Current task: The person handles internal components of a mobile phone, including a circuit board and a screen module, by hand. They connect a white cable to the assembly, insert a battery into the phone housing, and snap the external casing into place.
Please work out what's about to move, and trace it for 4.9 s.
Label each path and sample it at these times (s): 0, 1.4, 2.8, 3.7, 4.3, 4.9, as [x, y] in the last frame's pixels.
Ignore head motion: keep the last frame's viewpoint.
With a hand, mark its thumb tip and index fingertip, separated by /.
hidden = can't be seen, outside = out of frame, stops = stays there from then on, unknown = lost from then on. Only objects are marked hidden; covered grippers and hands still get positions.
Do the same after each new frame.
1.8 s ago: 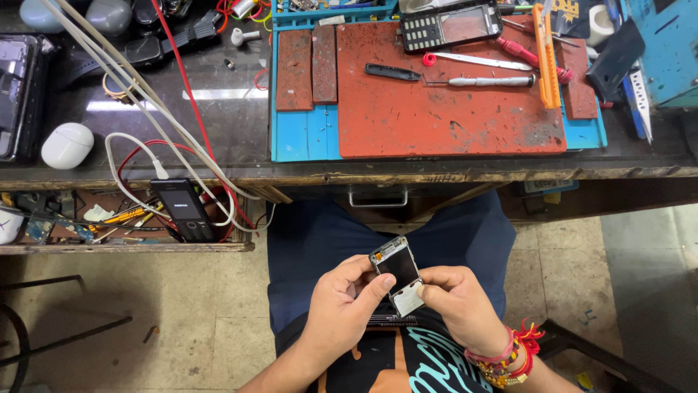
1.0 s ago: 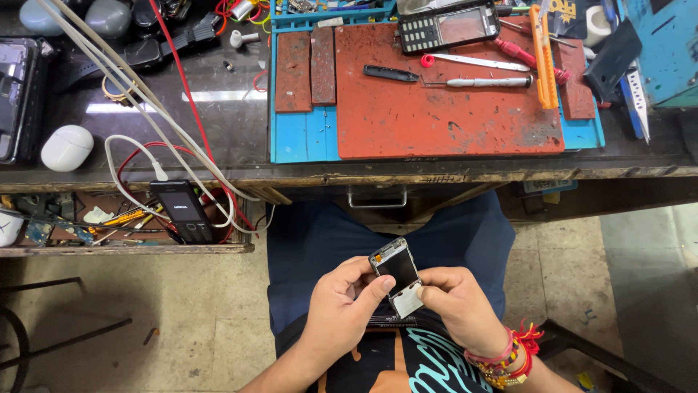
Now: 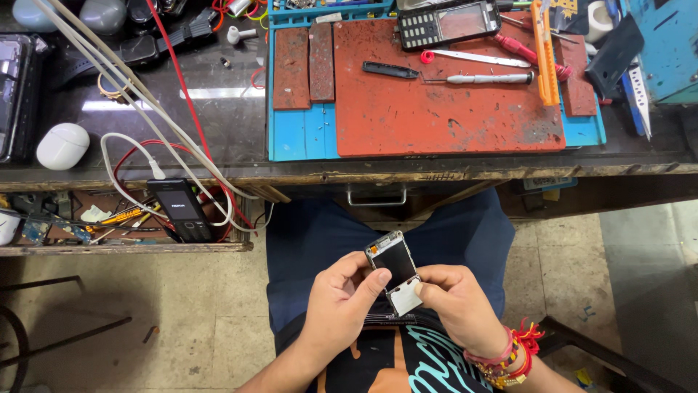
opened phone assembly with screen and white keypad board: [396, 272] [252, 260] [257, 249] [328, 319] [296, 310] [263, 301]
thin white cable with dark band: [258, 227] [232, 223] [335, 248] [255, 267] [208, 255] [208, 255]
left hand: [385, 273]/[391, 263] [260, 261]/[259, 242] [270, 253]/[262, 239] [327, 342]/[325, 331] [297, 330]/[296, 308] [267, 320]/[264, 312]
right hand: [417, 286]/[401, 282] [262, 235]/[263, 230] [463, 252]/[460, 243] [361, 293]/[346, 285] [296, 270]/[278, 256] [162, 180]/[167, 177]

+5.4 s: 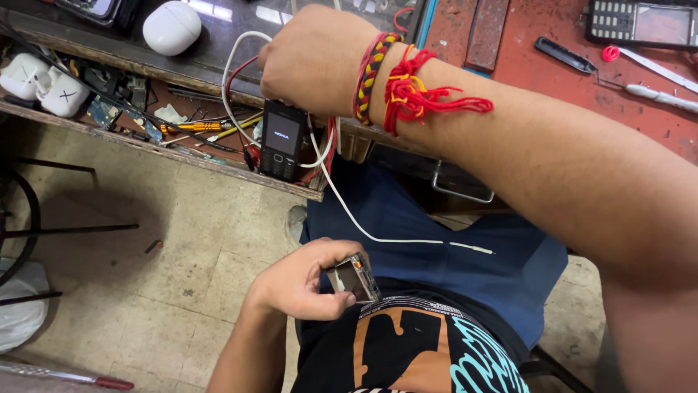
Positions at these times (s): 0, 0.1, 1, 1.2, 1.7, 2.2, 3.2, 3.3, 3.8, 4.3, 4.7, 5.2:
opened phone assembly with screen and white keypad board: [352, 281] [354, 282] [333, 230] [300, 202] [306, 197] [309, 196] [317, 199] [319, 198] [332, 191] [335, 208] [339, 220] [340, 220]
white charging cable with thick plug: [242, 36] [242, 38] [236, 39] [249, 62] [240, 101] [247, 102] [256, 110] [257, 105] [278, 80] [252, 75] [256, 97] [255, 100]
left hand: [344, 302]/[351, 289] [347, 302]/[350, 290] [364, 253]/[340, 235] [334, 206]/[309, 195] [333, 201]/[308, 192] [335, 202]/[310, 189] [340, 204]/[317, 184] [341, 202]/[318, 181] [365, 200]/[334, 180] [340, 210]/[341, 195] [344, 217]/[344, 209] [338, 230]/[341, 196]
right hand: [296, 86]/[293, 91] [290, 91]/[291, 92] [279, 105]/[270, 92] [317, 136]/[303, 130] [331, 189]/[310, 181] [338, 189]/[313, 182] [344, 195]/[336, 192] [347, 191]/[338, 187] [345, 202]/[343, 175] [346, 195]/[343, 188] [346, 208]/[344, 207] [352, 193]/[345, 197]

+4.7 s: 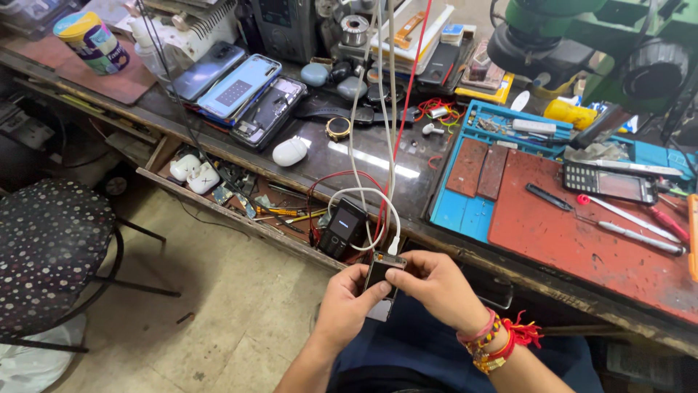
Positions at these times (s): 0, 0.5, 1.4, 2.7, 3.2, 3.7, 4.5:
opened phone assembly with screen and white keypad board: [383, 286] [384, 286] [383, 288] [374, 269] [378, 269] [386, 278] [392, 284]
white charging cable with thick plug: [354, 190] [358, 190] [356, 190] [351, 178] [356, 179] [369, 183] [377, 188]
left hand: [386, 285]/[386, 279] [383, 290]/[386, 267] [361, 270]/[389, 269] [352, 255]/[375, 252] [356, 254]/[379, 250] [365, 264]/[390, 265] [374, 270]/[398, 268]
right hand: [391, 275]/[388, 276] [396, 265]/[389, 270] [393, 271]/[392, 281] [410, 308]/[403, 308] [408, 311]/[401, 309] [434, 259]/[423, 256] [412, 241]/[406, 248]

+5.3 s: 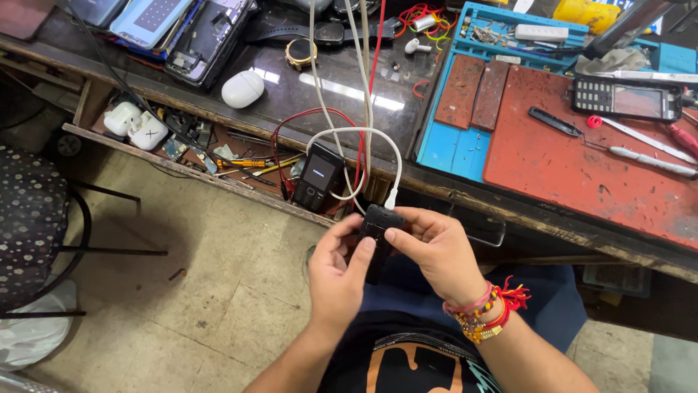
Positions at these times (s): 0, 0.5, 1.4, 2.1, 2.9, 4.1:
opened phone assembly with screen and white keypad board: [375, 240] [378, 244] [368, 232] [353, 242] stops
white charging cable with thick plug: [344, 129] [343, 128] [301, 129] [286, 133] [290, 132] [303, 131]
left hand: [371, 240]/[362, 214] [374, 242]/[373, 222] [360, 233]/[348, 222] [329, 241]/[348, 223] [327, 242]/[350, 221] [333, 239]/[355, 212]
right hand: [390, 233]/[386, 211] [389, 238]/[382, 214] [378, 271]/[381, 242] [363, 299]/[378, 255] [357, 298]/[380, 261] [369, 292]/[388, 254]

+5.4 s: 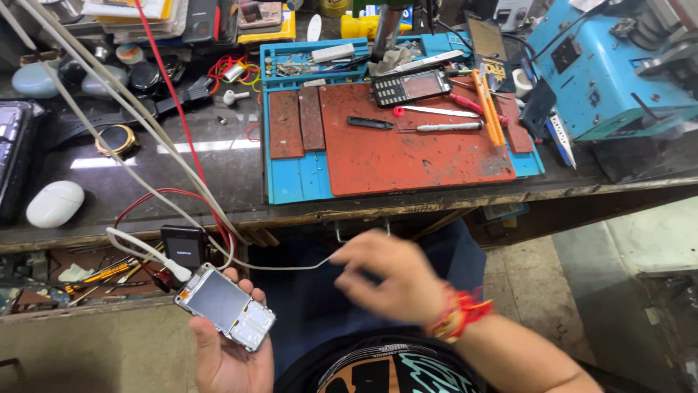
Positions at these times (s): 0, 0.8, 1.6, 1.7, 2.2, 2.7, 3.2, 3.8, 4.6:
opened phone assembly with screen and white keypad board: [225, 306] [235, 311] [270, 244] [269, 229] [154, 192] outside [274, 153] [378, 160] [382, 210]
black phone front casing with keypad: [411, 86] [404, 94] [384, 145] [391, 138] [417, 115] [409, 125] [416, 102] [427, 274] [395, 106]
white charging cable with thick plug: [112, 233] [128, 225] [163, 173] [160, 170] [41, 128] outside [144, 102] [296, 132] [309, 169]
left hand: [189, 323]/[210, 277] [195, 321]/[221, 279] [235, 247]/[260, 231] [232, 231]/[257, 216] [111, 199]/[130, 173] outside [241, 156]/[254, 145] [356, 157]/[371, 147] [363, 200]/[380, 194]
right hand: [343, 280]/[338, 257] [439, 104]/[437, 93] [439, 118]/[433, 108] [440, 112]/[434, 105] [453, 91]/[445, 95] [439, 99]/[436, 105] [460, 86]/[457, 79] [429, 301]/[408, 275] [399, 118]/[396, 93]

